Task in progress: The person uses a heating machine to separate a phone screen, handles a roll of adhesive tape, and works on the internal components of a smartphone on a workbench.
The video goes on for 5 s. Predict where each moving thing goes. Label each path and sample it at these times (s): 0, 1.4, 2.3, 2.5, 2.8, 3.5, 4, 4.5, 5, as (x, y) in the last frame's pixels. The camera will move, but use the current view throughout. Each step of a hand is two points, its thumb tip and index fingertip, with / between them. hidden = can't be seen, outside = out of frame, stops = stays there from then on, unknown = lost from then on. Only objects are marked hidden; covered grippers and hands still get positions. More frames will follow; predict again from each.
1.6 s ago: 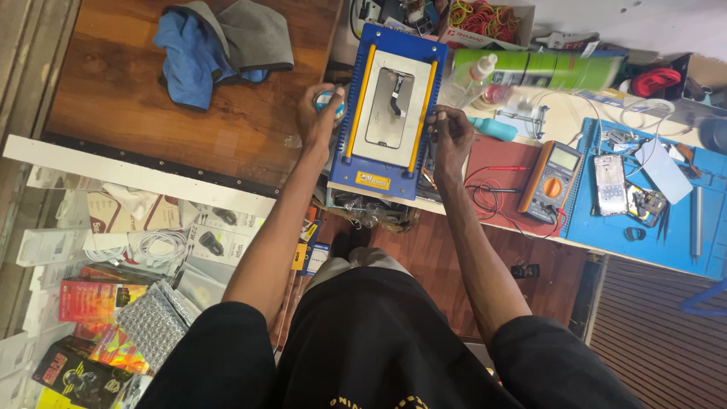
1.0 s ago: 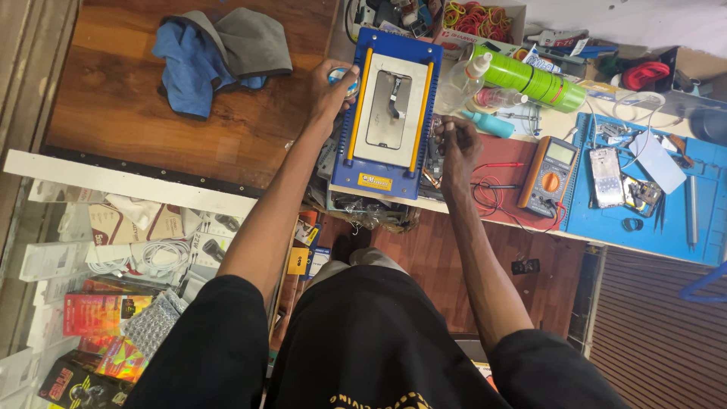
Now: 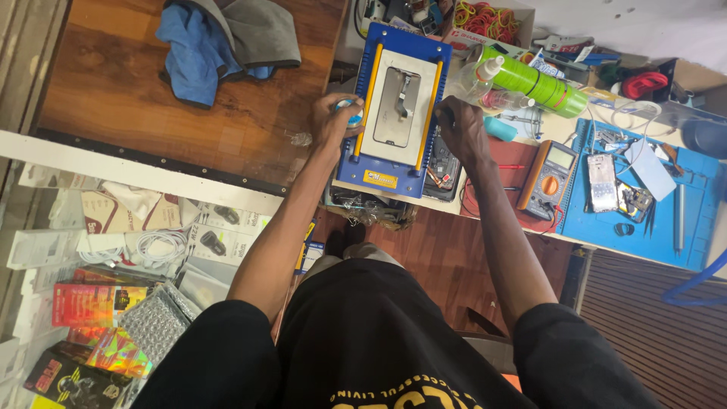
small blue spool (roll) with white label: (350, 112) (349, 81) (365, 86) (363, 93) (357, 108) (344, 141) (334, 155) (326, 156) (329, 140)
left hand: (362, 103)/(359, 100) (354, 72)/(348, 61) (369, 75)/(371, 72) (365, 83)/(368, 81) (357, 98)/(361, 93) (344, 132)/(347, 126) (332, 147)/(336, 140) (325, 147)/(326, 141) (330, 132)/(330, 126)
right hand: (440, 111)/(442, 109) (444, 148)/(441, 145) (456, 179)/(451, 179) (457, 175)/(455, 175) (453, 166)/(455, 168) (440, 142)/(442, 141) (435, 130)/(436, 124) (431, 117)/(432, 114) (431, 144)/(430, 143)

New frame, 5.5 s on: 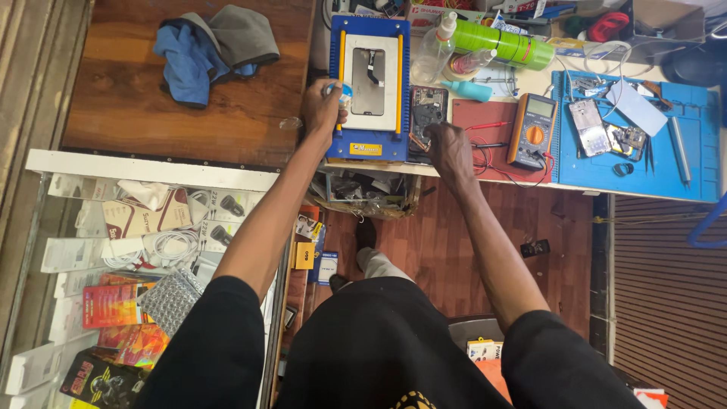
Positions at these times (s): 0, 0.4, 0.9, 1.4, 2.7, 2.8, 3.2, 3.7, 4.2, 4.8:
small blue spool (roll) with white label: (340, 97) (339, 80) (334, 89) (323, 105) (334, 82) (335, 79) (339, 74) (339, 77) (336, 87) (326, 109)
left hand: (340, 83)/(340, 85) (337, 66)/(338, 67) (329, 80)/(334, 78) (314, 98)/(320, 93) (334, 69)/(332, 68) (339, 66)/(336, 65) (343, 62)/(342, 63) (340, 64)/(343, 62) (336, 73)/(338, 71) (325, 95)/(327, 94)
right hand: (432, 132)/(428, 130) (436, 145)/(429, 145) (463, 69)/(463, 62) (425, 59)/(419, 60) (421, 90)/(413, 94) (423, 95)/(417, 101) (430, 112)/(424, 114) (431, 114)/(424, 116) (426, 106)/(419, 110) (413, 89)/(407, 94)

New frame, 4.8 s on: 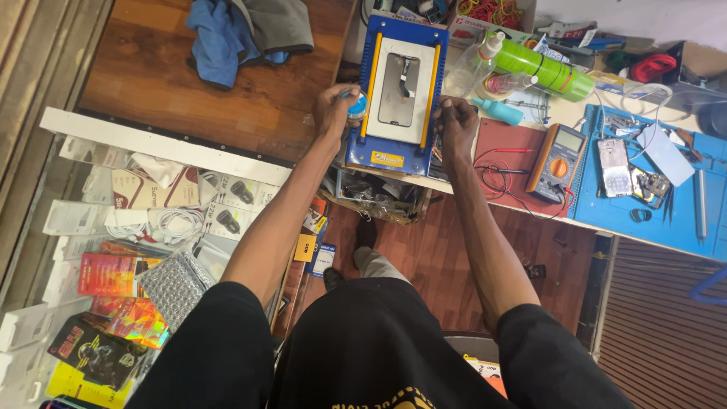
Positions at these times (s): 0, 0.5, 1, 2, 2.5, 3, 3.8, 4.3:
small blue spool (roll) with white label: (356, 106) (350, 129) (345, 140) (353, 98) (370, 80) (367, 82) (349, 109) (332, 130)
left hand: (357, 91)/(359, 90) (351, 116)/(354, 113) (346, 127)/(347, 124) (355, 84)/(356, 84) (374, 68)/(373, 70) (370, 71)/(372, 66) (350, 98)/(352, 93) (332, 123)/(335, 114)
right hand: (447, 99)/(439, 102) (440, 73)/(433, 77) (437, 72)/(431, 78) (453, 103)/(446, 106) (462, 127)/(455, 130) (455, 126)/(448, 129) (445, 99)/(438, 101) (441, 72)/(434, 76)

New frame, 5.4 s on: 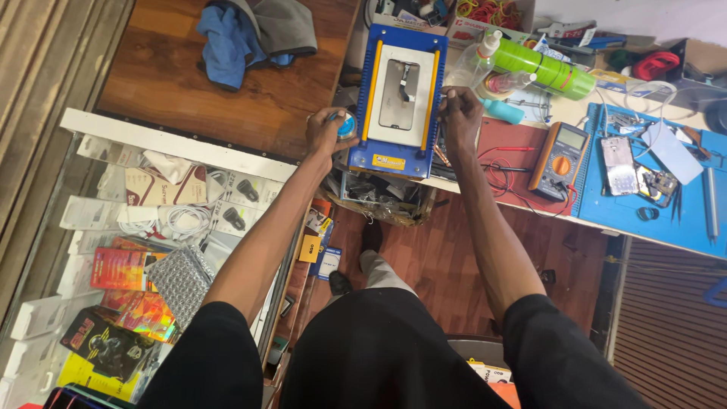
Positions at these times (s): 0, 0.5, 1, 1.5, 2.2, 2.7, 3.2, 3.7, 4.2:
small blue spool (roll) with white label: (343, 125) (355, 104) (361, 94) (365, 91) (363, 97) (348, 109) (349, 123) (346, 119) (347, 115)
left hand: (343, 112)/(348, 113) (359, 91)/(361, 90) (366, 85)/(365, 85) (370, 83)/(371, 81) (364, 90)/(366, 85) (345, 103)/(347, 95) (343, 112)/(344, 109) (340, 107)/(342, 105) (341, 105)/(343, 102)
right hand: (450, 89)/(442, 92) (459, 121)/(452, 123) (457, 140)/(452, 142) (441, 153)/(438, 159) (478, 81)/(472, 81) (453, 72)/(440, 79) (444, 72)/(432, 82) (444, 78)/(433, 86) (447, 86)/(437, 95)

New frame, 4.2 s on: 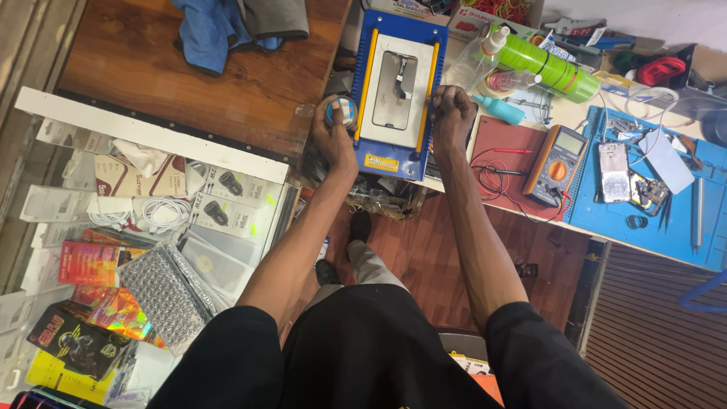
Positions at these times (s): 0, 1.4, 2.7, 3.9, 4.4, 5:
small blue spool (roll) with white label: (341, 111) (355, 92) (353, 97) (336, 100) (339, 95) (351, 96)
left hand: (335, 102)/(337, 97) (354, 79)/(354, 76) (346, 85)/(352, 82) (322, 91)/(331, 86) (325, 86)/(333, 81) (350, 83)/(350, 81)
right hand: (449, 85)/(438, 95) (451, 112)/(438, 120) (451, 112)/(439, 117) (478, 80)/(465, 80) (459, 88)/(447, 94) (456, 123)/(443, 128)

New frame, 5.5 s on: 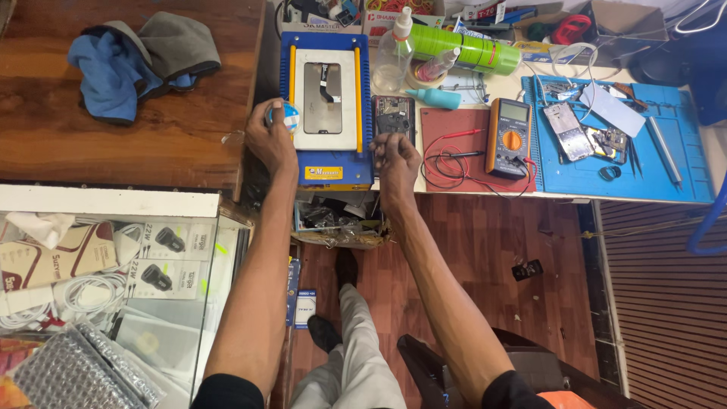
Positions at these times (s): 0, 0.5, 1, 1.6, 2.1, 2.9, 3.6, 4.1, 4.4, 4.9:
small blue spool (roll) with white label: (283, 118) (272, 119) (254, 120) (237, 121) (245, 118) (256, 112) (263, 116) (244, 128) (238, 131) (238, 124)
left hand: (277, 102)/(281, 103) (262, 104)/(269, 104) (237, 107)/(247, 109) (229, 107)/(231, 110) (237, 105)/(237, 116) (251, 98)/(249, 97) (255, 106)/(255, 103) (230, 122)/(234, 120) (223, 128)/(223, 128) (228, 116)/(227, 116)
right hand: (393, 133)/(380, 141) (413, 108)/(397, 111) (389, 74)/(375, 79) (391, 71)/(383, 81) (379, 83)/(373, 91) (385, 129)/(378, 140) (396, 127)/(386, 137) (384, 100)/(376, 110) (382, 83)/(372, 94) (373, 100)/(363, 111)

